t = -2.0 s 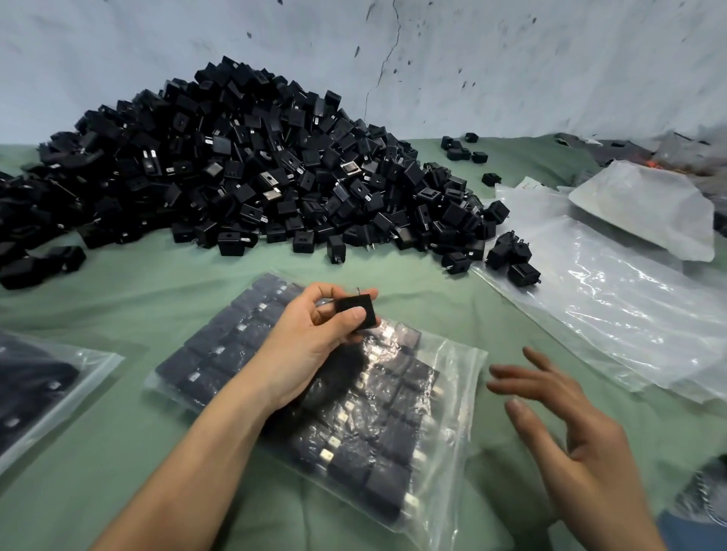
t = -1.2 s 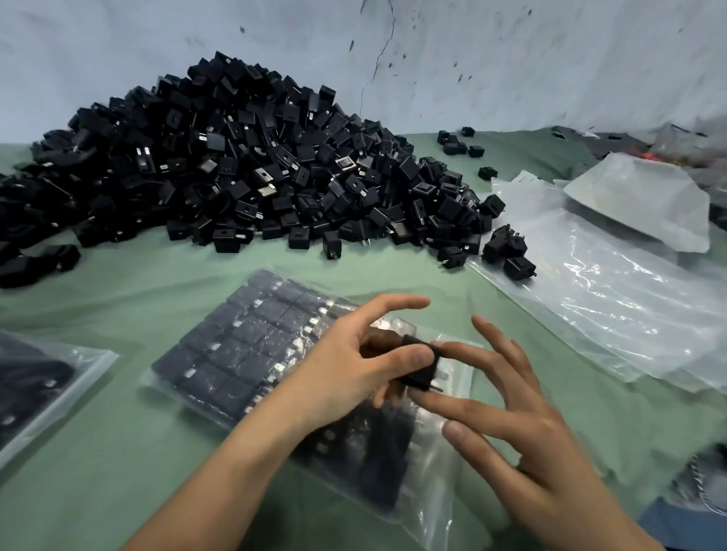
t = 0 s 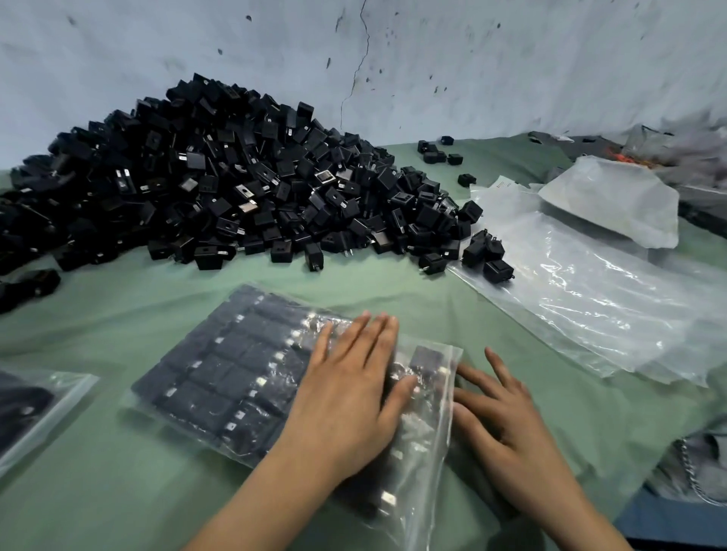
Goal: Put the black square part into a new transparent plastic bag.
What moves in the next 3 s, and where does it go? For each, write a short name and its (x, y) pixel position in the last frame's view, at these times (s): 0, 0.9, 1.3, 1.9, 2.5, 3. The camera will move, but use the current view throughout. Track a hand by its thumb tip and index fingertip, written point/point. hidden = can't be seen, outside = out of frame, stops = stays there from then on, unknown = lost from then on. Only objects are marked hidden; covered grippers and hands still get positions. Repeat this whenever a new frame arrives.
black square charger plug: (498, 272) (498, 272) (503, 268) (422, 360) (470, 357) hidden
left hand: (422, 371)/(400, 304) (422, 398)/(412, 329) (422, 401)/(407, 328) (416, 344)/(427, 326) (482, 431)/(427, 385) (455, 438)/(442, 435)
right hand: (443, 400)/(422, 379) (494, 325)/(484, 327) (489, 284)/(483, 280) (414, 380)/(445, 370) (478, 404)/(464, 382) (444, 450)/(424, 444)

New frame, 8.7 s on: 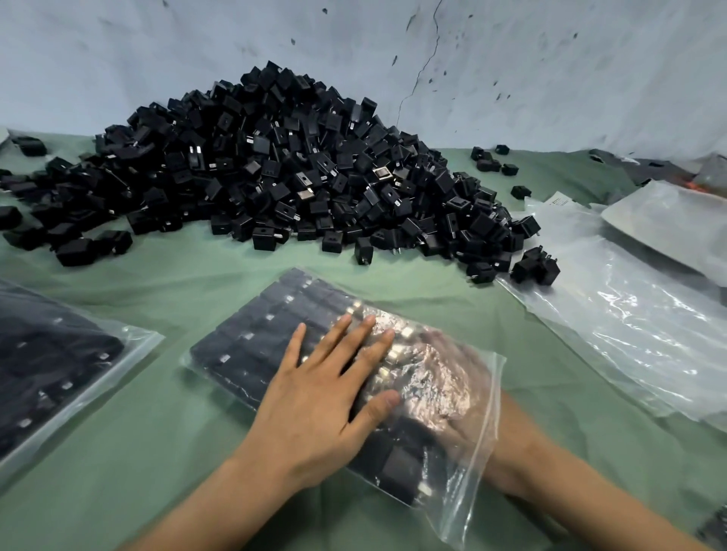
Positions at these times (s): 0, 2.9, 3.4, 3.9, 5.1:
left hand: (394, 390)/(394, 316) (182, 273)/(238, 269) (185, 274)/(238, 273) (184, 274)/(239, 281) (203, 277)/(247, 288)

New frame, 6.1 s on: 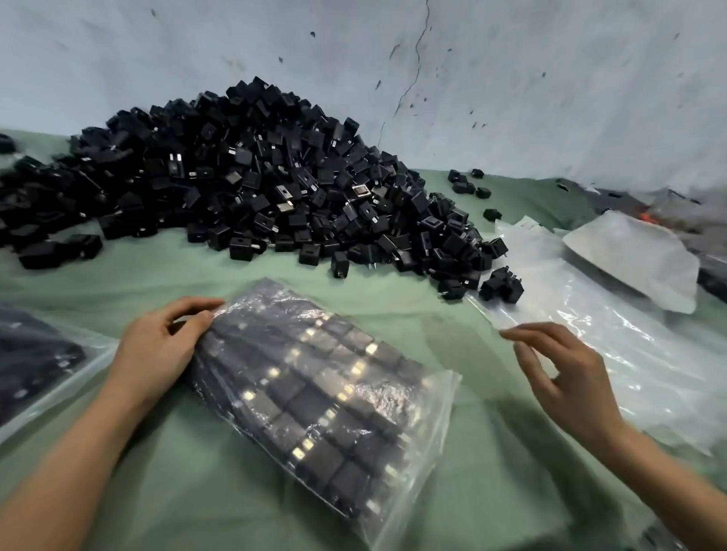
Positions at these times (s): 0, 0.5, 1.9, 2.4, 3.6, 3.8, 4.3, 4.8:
black square charger plug: (452, 290) (453, 286) (480, 434) (377, 435) hidden hidden hidden hidden
left hand: (211, 313)/(229, 304) (211, 313)/(229, 304) (208, 311)/(228, 302) (207, 313)/(227, 304) (177, 293)/(225, 297) (179, 293)/(225, 298) (180, 288)/(227, 299) (215, 309)/(231, 295)
right hand: (516, 337)/(501, 336) (443, 299)/(437, 295) (515, 460)/(490, 459) (407, 480)/(391, 439) (252, 397)/(240, 330) (245, 392)/(237, 326) (242, 389)/(239, 330) (236, 377)/(232, 325)

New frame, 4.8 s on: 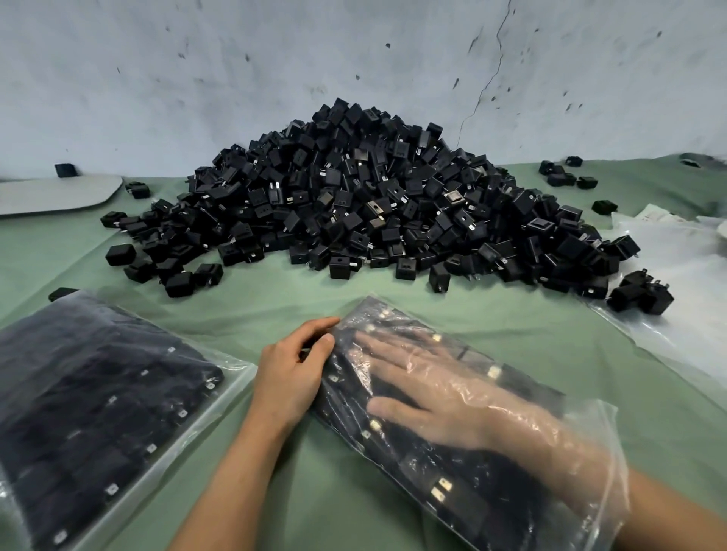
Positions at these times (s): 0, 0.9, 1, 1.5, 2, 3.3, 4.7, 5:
black square charger plug: (620, 299) (620, 299) (620, 299) (620, 299) (620, 299) (620, 299) (614, 288) (579, 294)
left hand: (331, 332)/(345, 318) (296, 313)/(338, 319) (297, 312)/(339, 320) (296, 311)/(338, 318) (298, 313)/(338, 316) (327, 339)/(349, 317) stops
right hand: (364, 405)/(351, 350) (357, 410)/(330, 366) (355, 408)/(329, 368) (358, 406)/(327, 371) (362, 406)/(335, 363) (357, 400)/(344, 346) (597, 301)/(597, 285) (589, 316)/(583, 297)

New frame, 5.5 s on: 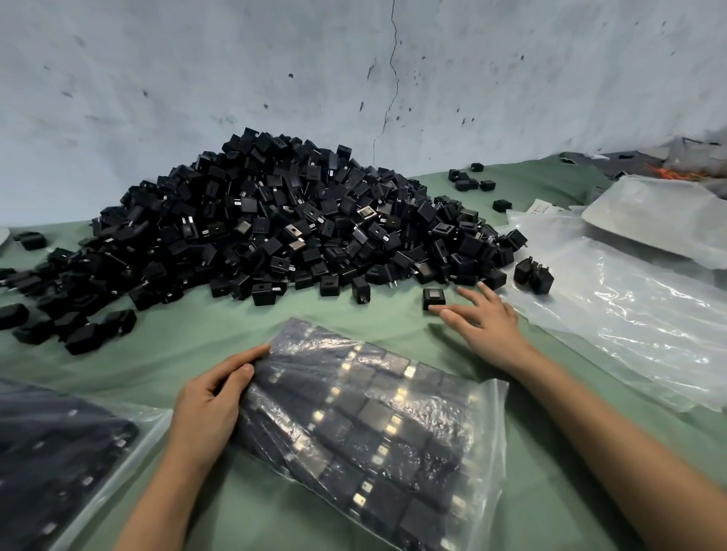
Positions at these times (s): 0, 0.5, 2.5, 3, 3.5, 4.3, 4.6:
black square charger plug: (433, 299) (454, 307) hidden hidden hidden hidden hidden
left hand: (250, 364)/(268, 344) (248, 363)/(267, 343) (251, 365)/(268, 344) (250, 363)/(267, 341) (252, 361)/(262, 333) (252, 363)/(260, 338) (240, 346)/(256, 333)
right hand: (441, 310)/(431, 305) (462, 301)/(446, 296) unknown

